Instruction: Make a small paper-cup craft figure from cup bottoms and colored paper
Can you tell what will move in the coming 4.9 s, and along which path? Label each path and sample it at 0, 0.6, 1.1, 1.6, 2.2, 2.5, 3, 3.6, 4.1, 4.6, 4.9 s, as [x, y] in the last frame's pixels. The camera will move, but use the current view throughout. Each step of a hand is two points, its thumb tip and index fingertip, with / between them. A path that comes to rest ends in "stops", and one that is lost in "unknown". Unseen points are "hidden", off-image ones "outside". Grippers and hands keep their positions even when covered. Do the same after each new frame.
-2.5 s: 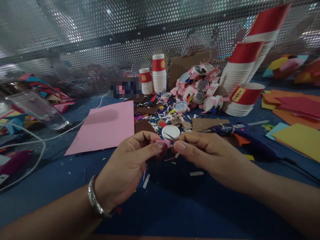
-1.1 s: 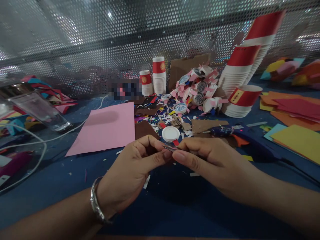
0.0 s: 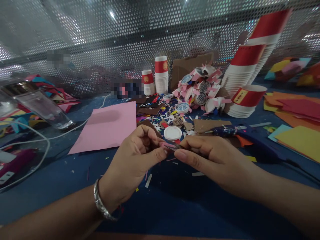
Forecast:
small thread snips: [178, 146] [179, 147] [178, 146] [184, 137] [187, 136] [188, 137] [188, 135] [190, 131] [191, 133] [187, 140] [184, 163]
small folded pink paper: [167, 146] [170, 146] [167, 148] [163, 142] [166, 153] [169, 150] [165, 153] [165, 156] [162, 156] [162, 157] [160, 146]
left hand: [174, 148]/[159, 141] [178, 153]/[165, 145] [177, 151]/[166, 145] [170, 143]/[158, 135] [163, 155]/[167, 153] [173, 155]/[172, 146] [169, 152]/[164, 149] [170, 156]/[161, 155] [164, 155]/[161, 154] [163, 156]/[160, 156] [162, 148]/[158, 148]
right hand: [173, 151]/[191, 165] [174, 152]/[193, 167] [174, 150]/[192, 166] [179, 142]/[197, 159] [179, 145]/[196, 155] [180, 144]/[196, 154] [180, 143]/[192, 151] [182, 142]/[200, 149] [181, 142]/[196, 148] [178, 148]/[194, 153] [174, 172]/[192, 171]

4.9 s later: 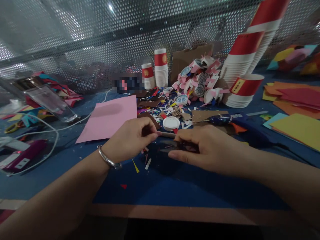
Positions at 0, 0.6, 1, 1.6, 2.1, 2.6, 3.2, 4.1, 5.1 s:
small folded pink paper: [158, 134] [165, 131] [171, 142] [175, 138] [174, 138] [175, 140] [171, 133] [179, 139] [176, 140]
left hand: [160, 136]/[156, 136] [171, 133]/[162, 133] [177, 146]/[168, 144] [179, 139]/[174, 142] [179, 141]/[169, 135] [179, 141]/[168, 138] [175, 137]/[167, 132] [183, 138]/[177, 140] [182, 142]/[173, 143]
right hand: [170, 154]/[187, 154] [175, 152]/[183, 152] [180, 143]/[170, 140] [183, 144]/[182, 150] [178, 143]/[173, 138] [179, 145]/[174, 142] [175, 138]/[179, 144] [178, 140]/[184, 144] [172, 145]/[180, 146]

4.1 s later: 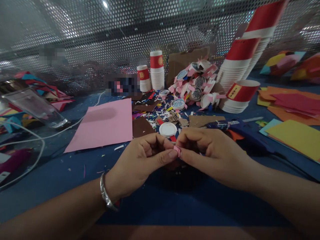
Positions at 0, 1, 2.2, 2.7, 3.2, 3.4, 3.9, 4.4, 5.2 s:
small folded pink paper: [177, 151] [175, 153] hidden [173, 164] [172, 157] [172, 155] [171, 149] stops
left hand: [182, 152]/[175, 153] [180, 156]/[171, 155] [168, 161]/[172, 163] [173, 165]/[167, 174] [170, 164]/[171, 175] [171, 160]/[173, 158] [171, 151]/[173, 148] [176, 151]/[173, 147] [170, 142]/[167, 151]
right hand: [176, 152]/[182, 158] [170, 159]/[179, 159] [178, 161]/[181, 170] [175, 161]/[185, 172] [179, 162]/[189, 171] [175, 154]/[181, 161] [170, 153]/[173, 156] [174, 152]/[174, 155] [172, 149]/[178, 156]

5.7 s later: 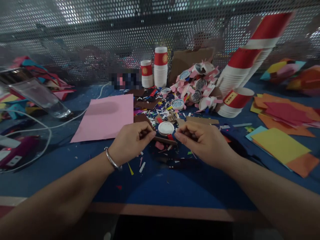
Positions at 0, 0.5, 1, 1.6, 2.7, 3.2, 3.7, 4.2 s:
white cup bottom with red strips: [166, 128] [166, 128] [148, 110] [148, 123] [159, 132] [145, 119] stops
left hand: [156, 134]/[153, 139] [166, 134]/[165, 123] [151, 118]/[147, 96] [150, 133]/[150, 112] [157, 136]/[158, 129] [144, 118]/[143, 116] [146, 120]/[143, 116] [147, 120]/[144, 116]
right hand: [176, 135]/[178, 139] [176, 136]/[177, 139] [175, 144]/[174, 142] [167, 129]/[171, 133] [165, 130]/[168, 134] [162, 143]/[165, 141] [162, 148]/[162, 144] [161, 145]/[161, 143]

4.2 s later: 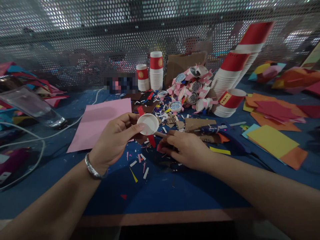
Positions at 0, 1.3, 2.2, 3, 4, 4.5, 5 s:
white cup bottom with red strips: [148, 125] [148, 125] [154, 132] [157, 137] stops
blue hot glue gun: [227, 136] [227, 136] [228, 135] [215, 111] [204, 112] stops
left hand: [150, 124]/[145, 120] [148, 124]/[147, 120] [153, 126]/[156, 125] [154, 131]/[158, 134] stops
right hand: [164, 148]/[163, 146] [166, 147]/[162, 147] [220, 141]/[232, 136] [214, 128]/[223, 109] [206, 125]/[213, 112] [207, 123]/[213, 113] [208, 122]/[212, 112]

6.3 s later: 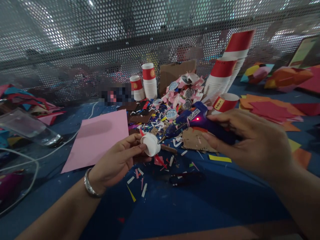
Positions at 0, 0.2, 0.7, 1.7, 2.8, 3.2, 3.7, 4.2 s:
white cup bottom with red strips: [150, 145] [150, 144] [150, 144] [151, 144] [142, 137] [142, 138] [143, 138] [148, 143]
blue hot glue gun: [200, 120] [200, 120] [201, 120] [203, 119] [210, 140] [210, 140] [210, 140] hidden
left hand: [148, 145]/[149, 144] [149, 145]/[149, 143] [148, 145]/[150, 144] [150, 147]/[152, 144] [138, 136]/[141, 137] [138, 136]/[140, 139] [140, 135]/[144, 137] [146, 142]/[151, 143]
right hand: [203, 133]/[209, 121] [203, 134]/[208, 121] [205, 132]/[210, 121] [208, 130]/[212, 120] [172, 159]/[170, 157] [163, 161]/[165, 161] [164, 163]/[170, 169] [172, 150]/[169, 153]

